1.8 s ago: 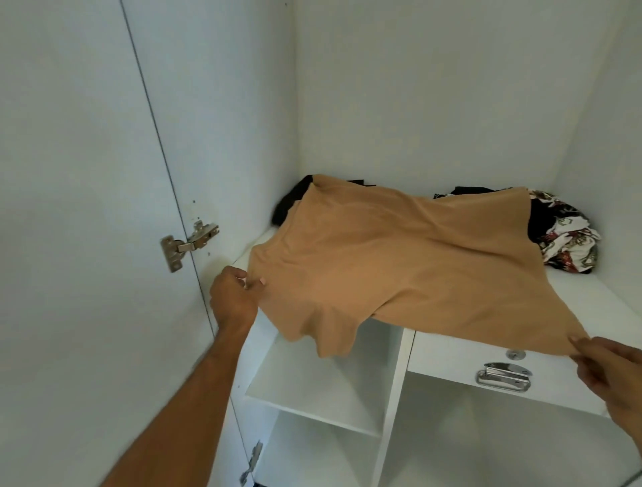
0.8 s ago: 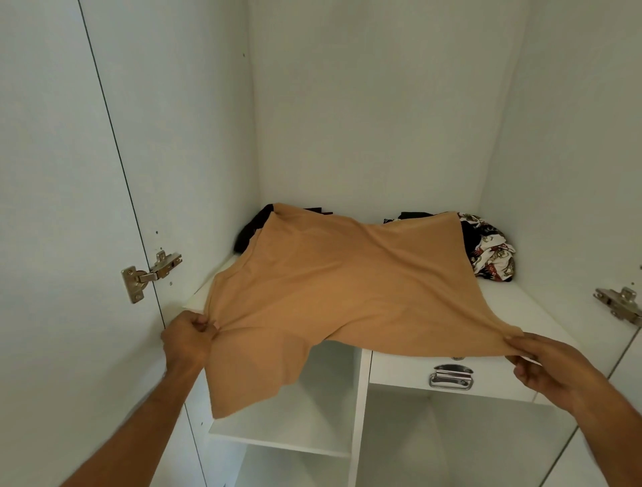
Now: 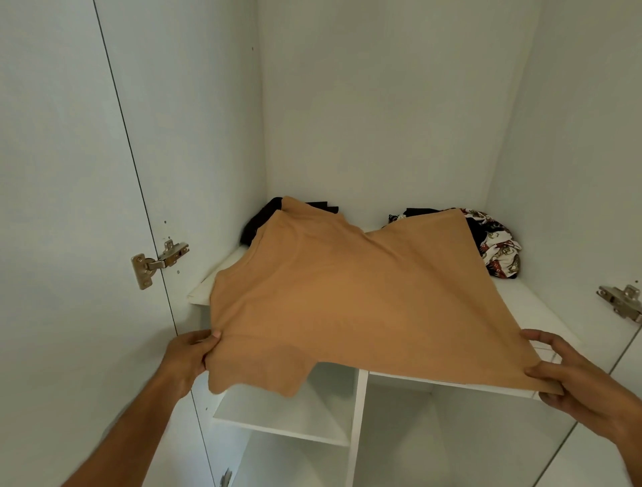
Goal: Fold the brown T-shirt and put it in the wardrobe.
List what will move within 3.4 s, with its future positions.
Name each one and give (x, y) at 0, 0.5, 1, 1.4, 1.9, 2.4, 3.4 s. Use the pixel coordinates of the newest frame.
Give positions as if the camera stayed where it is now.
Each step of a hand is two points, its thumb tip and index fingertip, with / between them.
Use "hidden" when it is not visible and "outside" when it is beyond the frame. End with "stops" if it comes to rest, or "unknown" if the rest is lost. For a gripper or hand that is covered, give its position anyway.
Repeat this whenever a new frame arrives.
brown T-shirt with colourful print: (356, 301) (363, 310) (366, 266) (367, 267) (362, 269) (359, 271) (352, 263)
left hand: (219, 332)/(216, 332) (214, 348)/(220, 346) (247, 258)/(259, 259) (254, 257)/(259, 263) (270, 262)/(268, 251) (268, 264)/(275, 248) (265, 285)/(263, 277)
right hand: (525, 374)/(516, 339) (536, 343)/(522, 335) (514, 282)/(502, 286) (504, 297)/(498, 294) (409, 262)/(408, 256) (327, 267)/(320, 257) (454, 290)/(455, 291)

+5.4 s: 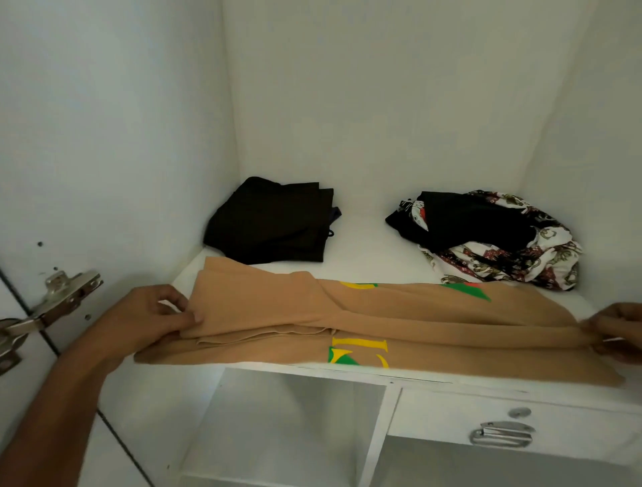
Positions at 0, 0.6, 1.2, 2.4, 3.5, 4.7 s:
brown T-shirt with colourful print: (366, 323) (368, 322) (358, 323) (426, 338) (378, 333) (399, 337)
left hand: (199, 317)/(185, 316) (278, 313)/(269, 271) (298, 333)/(314, 311) (550, 363)/(484, 307) (326, 296)/(311, 247) (379, 322)/(354, 284)
right hand: (593, 339)/(612, 344) (512, 285)/(527, 287) (490, 323)/(491, 304) (619, 239)/(604, 232) (427, 293)/(431, 274) (419, 296)/(431, 271)

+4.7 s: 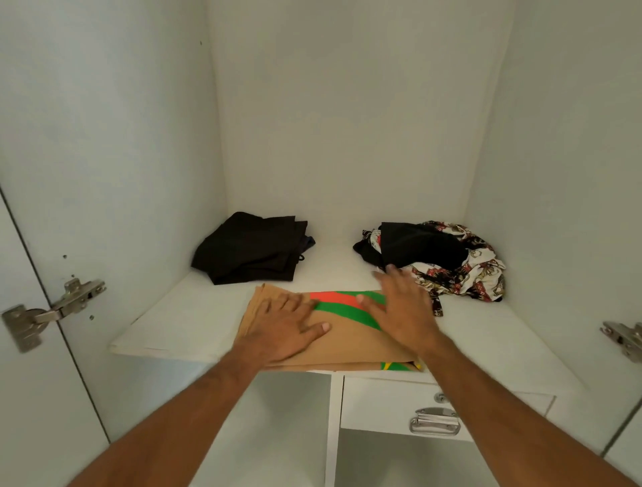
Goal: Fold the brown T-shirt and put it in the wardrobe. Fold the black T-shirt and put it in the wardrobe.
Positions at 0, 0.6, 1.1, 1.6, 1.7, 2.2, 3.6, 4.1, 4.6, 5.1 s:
brown T-shirt with colourful print: (336, 329) (334, 337) (340, 279) (278, 215) (255, 206) (240, 236) stops
black T-shirt with orange tag: (416, 245) (416, 245) (416, 245) (416, 245) (416, 245) (416, 245) (416, 245) (418, 244) (425, 214) (414, 155)
left hand: (326, 322)/(312, 295) (338, 360)/(318, 309) (319, 301)/(318, 287) (241, 267)/(246, 257) (224, 254)/(231, 251) (254, 244)/(241, 231) (336, 268)/(333, 262) (368, 275)/(364, 269) (380, 256)/(377, 253) (420, 202)/(385, 168)
right hand: (360, 301)/(375, 284) (390, 319)/(406, 315) (360, 253)/(352, 232) (272, 123)/(281, 117) (271, 129)/(281, 127) (240, 218)/(252, 205) (365, 252)/(365, 246) (415, 227)/(423, 223) (438, 144)/(439, 143) (437, 5)/(439, 9)

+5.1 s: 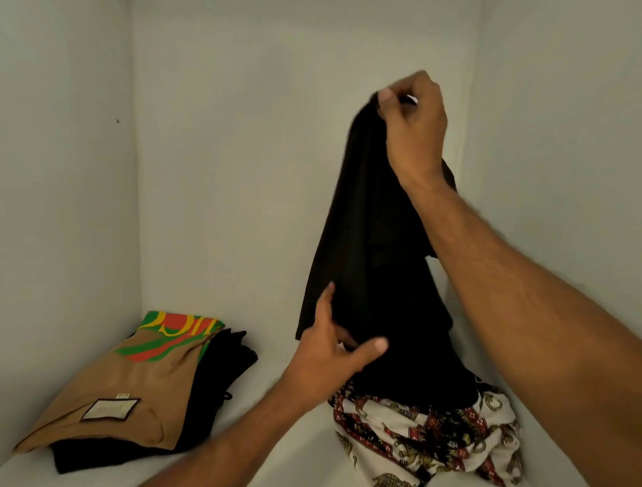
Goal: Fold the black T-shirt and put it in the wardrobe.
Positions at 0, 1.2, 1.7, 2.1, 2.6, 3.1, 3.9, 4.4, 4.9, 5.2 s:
black T-shirt with orange tag: (376, 261) (277, 333) (188, 296) (138, 347) (154, 343) outside outside hidden hidden hidden
elephant-patterned garment: (436, 437) (436, 437) (447, 432) (457, 394) (485, 446) stops
black garment with small print: (426, 377) (426, 377) (323, 396) (376, 351) (371, 368) stops
left hand: (388, 345)/(338, 283) (263, 245)/(285, 210) (172, 182)/(186, 172) (117, 208)/(129, 205) (61, 134)/(87, 148) outside outside unknown
right hand: (389, 94)/(392, 98) (319, 163)/(323, 169) (284, 456)/(292, 418) (356, 389)/(361, 376) (238, 401)/(237, 386) unknown

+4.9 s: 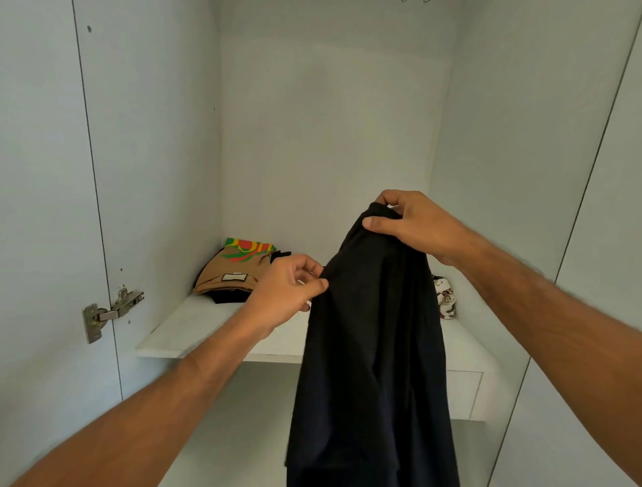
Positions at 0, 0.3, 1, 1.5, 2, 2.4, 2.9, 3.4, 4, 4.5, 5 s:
black T-shirt with orange tag: (371, 362) (375, 360) (323, 354) (288, 318) (299, 341) (294, 363) (332, 355) (357, 319) (436, 192) (359, 254) (335, 281)
left hand: (327, 282)/(326, 277) (353, 283)/(337, 264) (300, 169)/(314, 165) (313, 124)/(322, 116) (287, 127)/(296, 119) (219, 164)/(223, 155) (201, 209)/(203, 214) (233, 192)/(233, 200) (315, 79)/(317, 84) (278, 230)/(284, 228) (248, 220)/(253, 217)
right hand: (363, 220)/(368, 220) (385, 213)/(393, 214) (417, 285)/(425, 280) (358, 380)/(367, 368) (331, 402)/(337, 381) (410, 349)/(415, 351) (476, 257)/(476, 258) (507, 194)/(506, 205) (593, 15)/(597, 19) (380, 225)/(386, 230) (265, 285)/(261, 283)

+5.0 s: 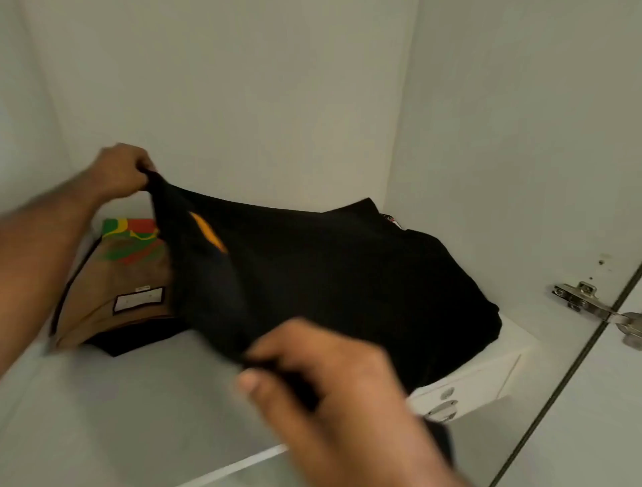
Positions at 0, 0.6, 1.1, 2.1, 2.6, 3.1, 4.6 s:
black T-shirt with orange tag: (331, 281) (294, 328) (348, 327) (329, 378) (335, 376) (315, 311) (316, 325)
left hand: (138, 186)/(146, 179) (109, 321)/(98, 299) (106, 466)/outside outside outside (51, 408)/(81, 391) (77, 401)/(38, 386)
right hand: (243, 371)/(229, 362) (493, 348)/(496, 343) (483, 326)/(492, 329) (506, 372)/(513, 369) (512, 370)/(502, 365) (466, 306)/(450, 302) (449, 302)/(454, 295)

